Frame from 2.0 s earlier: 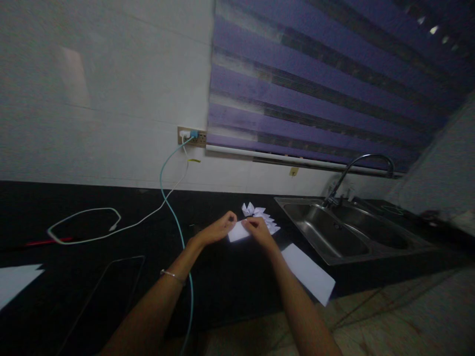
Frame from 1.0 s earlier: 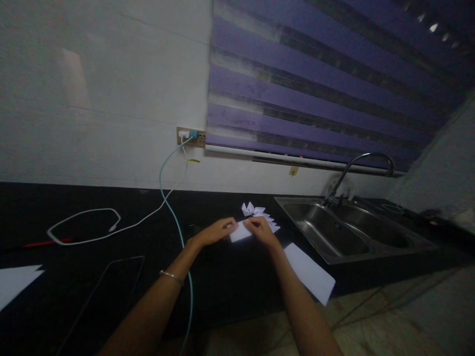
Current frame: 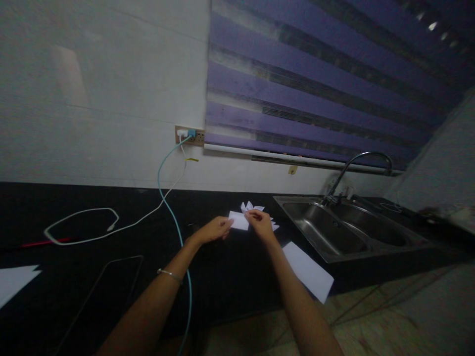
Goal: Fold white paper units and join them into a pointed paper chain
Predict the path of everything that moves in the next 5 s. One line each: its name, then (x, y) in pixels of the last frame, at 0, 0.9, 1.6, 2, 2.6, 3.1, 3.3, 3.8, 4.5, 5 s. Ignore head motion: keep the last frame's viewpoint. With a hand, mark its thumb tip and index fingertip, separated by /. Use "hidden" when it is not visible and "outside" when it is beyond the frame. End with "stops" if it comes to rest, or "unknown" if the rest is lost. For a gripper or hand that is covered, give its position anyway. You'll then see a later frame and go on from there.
small folded white paper: (239, 221) (229, 225) (227, 224) (228, 224) (230, 220) stops
left hand: (235, 221)/(228, 234) (231, 222)/(231, 221) (231, 225)/(233, 219) (231, 227)/(233, 221) (232, 227)/(234, 214) (233, 222)/(235, 212) (234, 222)/(235, 212) (235, 223)/(236, 227) (236, 223)/(234, 229) (236, 223)/(238, 227)
right hand: (246, 215)/(245, 216) (237, 222)/(233, 213) (237, 223)/(234, 221) (237, 226)/(236, 221) (238, 222)/(236, 209) (239, 219)/(236, 215) (239, 219)/(238, 217) (238, 222)/(235, 220) (239, 224)/(237, 221) (241, 220)/(240, 218)

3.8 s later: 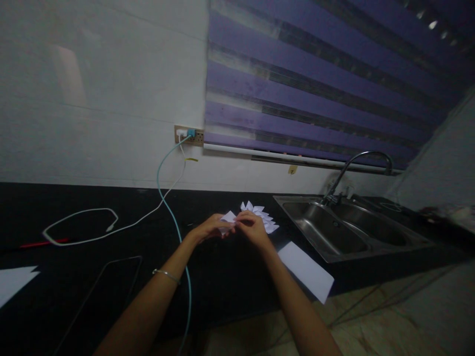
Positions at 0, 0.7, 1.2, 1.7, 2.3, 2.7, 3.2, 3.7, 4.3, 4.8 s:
left hand: (235, 224)/(236, 227) (235, 223)/(233, 229) (235, 223)/(238, 228) (230, 209)/(240, 221) (239, 227)/(237, 229) (238, 228)/(236, 233) (236, 228)/(234, 236) (236, 226)/(234, 238) (234, 223)/(233, 241) (234, 219)/(234, 224)
right hand: (237, 222)/(235, 220) (239, 225)/(237, 221) (241, 221)/(240, 218) (241, 221)/(240, 219) (241, 219)/(239, 216) (239, 223)/(238, 224) (239, 223)/(238, 226) (238, 223)/(238, 228) (240, 225)/(243, 234) (241, 221)/(239, 227)

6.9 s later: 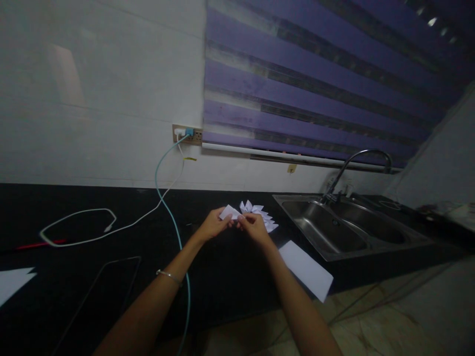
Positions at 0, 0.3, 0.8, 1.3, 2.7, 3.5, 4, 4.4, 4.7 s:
left hand: (235, 215)/(234, 219) (235, 217)/(233, 218) (235, 214)/(230, 231) (232, 213)/(225, 231) (237, 219)/(234, 223) (234, 220)/(231, 228) (235, 219)/(231, 227) (232, 216)/(231, 203) (233, 219)/(231, 213)
right hand: (239, 217)/(238, 225) (240, 217)/(240, 227) (242, 215)/(239, 225) (239, 219)/(238, 226) (237, 219)/(237, 223) (240, 220)/(238, 209) (242, 218)/(244, 214) (242, 220)/(244, 218) (243, 219)/(245, 219)

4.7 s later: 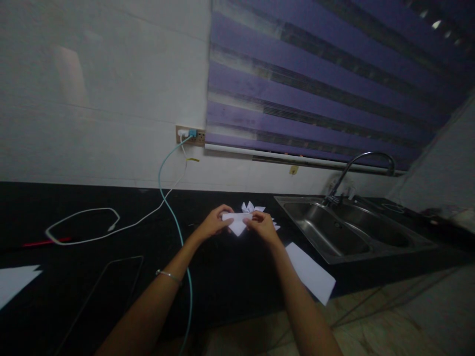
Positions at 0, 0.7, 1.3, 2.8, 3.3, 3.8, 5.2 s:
left hand: (235, 220)/(233, 214) (233, 220)/(230, 216) (234, 219)/(236, 216) (234, 218)/(233, 219) (233, 219)/(238, 213) (236, 223)/(245, 217) (236, 218)/(237, 215)
right hand: (245, 220)/(247, 220) (247, 216)/(247, 217) (246, 220)/(243, 217) (243, 219)/(247, 210) (248, 215)/(247, 218) (250, 215)/(249, 217) (239, 222)/(239, 221)

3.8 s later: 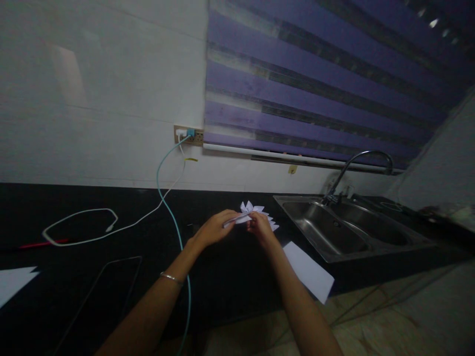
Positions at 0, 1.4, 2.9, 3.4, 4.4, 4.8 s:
left hand: (234, 223)/(243, 217) (235, 218)/(236, 215) (236, 218)/(233, 223) (233, 219)/(230, 225) (229, 213)/(231, 211) (232, 214)/(233, 214)
right hand: (249, 215)/(248, 217) (238, 222)/(237, 221) (242, 216)/(244, 225) (245, 218)/(249, 229) (247, 214)/(242, 214) (246, 213)/(243, 215)

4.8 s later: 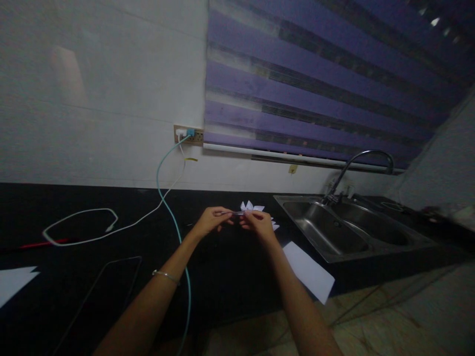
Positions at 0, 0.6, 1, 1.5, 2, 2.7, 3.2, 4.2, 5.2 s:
left hand: (232, 214)/(233, 213) (233, 217)/(234, 217) (231, 213)/(233, 215) (233, 217)/(233, 211) (232, 213)/(231, 202) (232, 214)/(234, 216) (231, 212)/(233, 216) (230, 212)/(224, 230) (230, 205)/(229, 209)
right hand: (246, 213)/(243, 215) (243, 216)/(240, 217) (247, 213)/(244, 217) (245, 215)/(243, 219) (245, 214)/(243, 218) (244, 216)/(243, 215) (245, 216)/(243, 215) (241, 218)/(240, 216) (238, 219)/(236, 217)

